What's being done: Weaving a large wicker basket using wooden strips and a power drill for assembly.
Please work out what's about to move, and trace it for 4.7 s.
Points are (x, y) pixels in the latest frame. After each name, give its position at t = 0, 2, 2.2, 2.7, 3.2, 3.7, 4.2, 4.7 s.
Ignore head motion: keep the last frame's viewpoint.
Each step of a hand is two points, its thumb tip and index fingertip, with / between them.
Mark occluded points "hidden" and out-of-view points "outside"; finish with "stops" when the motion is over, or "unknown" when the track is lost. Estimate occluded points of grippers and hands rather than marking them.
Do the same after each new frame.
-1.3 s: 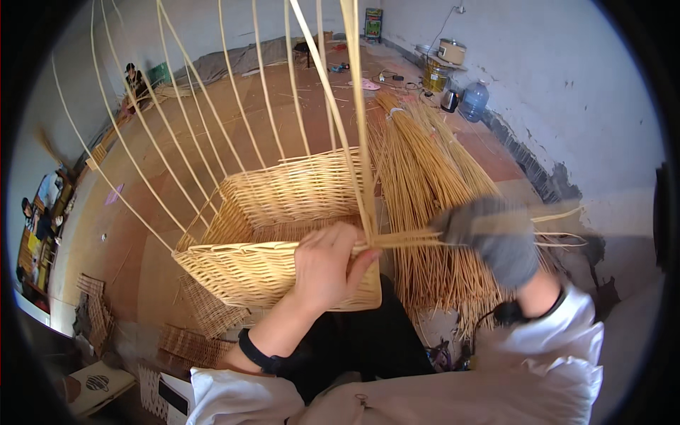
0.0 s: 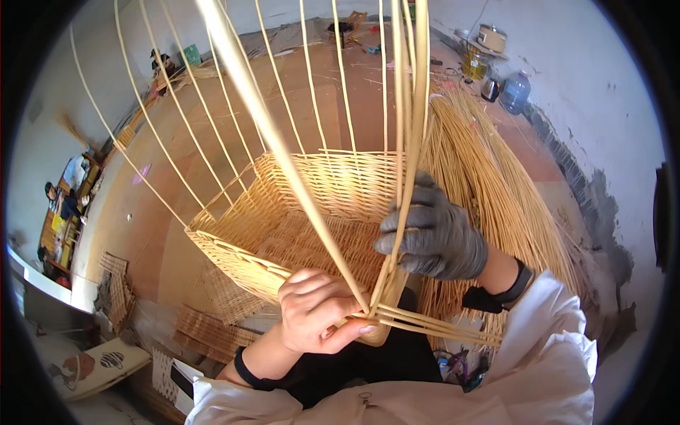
wicker basket: (303, 242) (300, 261) (307, 253) (324, 247) (316, 240) (311, 257) (301, 266) (286, 282)
bunch of wicker weaving strips: (436, 326) (434, 347) (425, 340) (417, 341) (413, 342) (491, 273) (454, 338) (376, 403)
left hand: (373, 321)/(359, 308) (351, 322)/(348, 302) (352, 328)/(342, 308) (356, 269)/(320, 301) (351, 274)/(321, 297) (421, 292)/(410, 273) (419, 319)/(407, 311) (313, 338)/(303, 339)
right hand: (399, 257)/(390, 237) (439, 230)/(444, 225) (410, 243)/(409, 239) (422, 123)/(405, 77) (410, 225)/(397, 182) (455, 205)/(430, 194) (422, 264)/(424, 252) (380, 55)/(368, 54)

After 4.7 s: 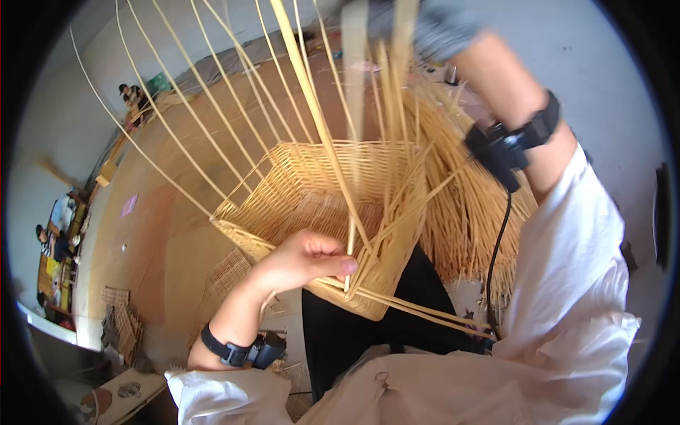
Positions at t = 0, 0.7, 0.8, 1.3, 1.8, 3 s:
wicker basket: (327, 221) (328, 203) (328, 203) (323, 220) (319, 216) (316, 221)
bunch of wicker weaving strips: (423, 312) (417, 299) (417, 299) (422, 288) (464, 214) (453, 215)
left hand: (358, 262)/(346, 274) (356, 253)/(356, 232) (353, 249)/(353, 230) (338, 272)/(338, 248) (404, 224)/(398, 199) (408, 193)/(393, 198)
right hand: (382, 52)/(371, 53) (383, 236)/(363, 232) (381, 241)/(362, 238) (413, 154)/(398, 150) (411, 163)/(395, 155) (379, 147)/(379, 145)

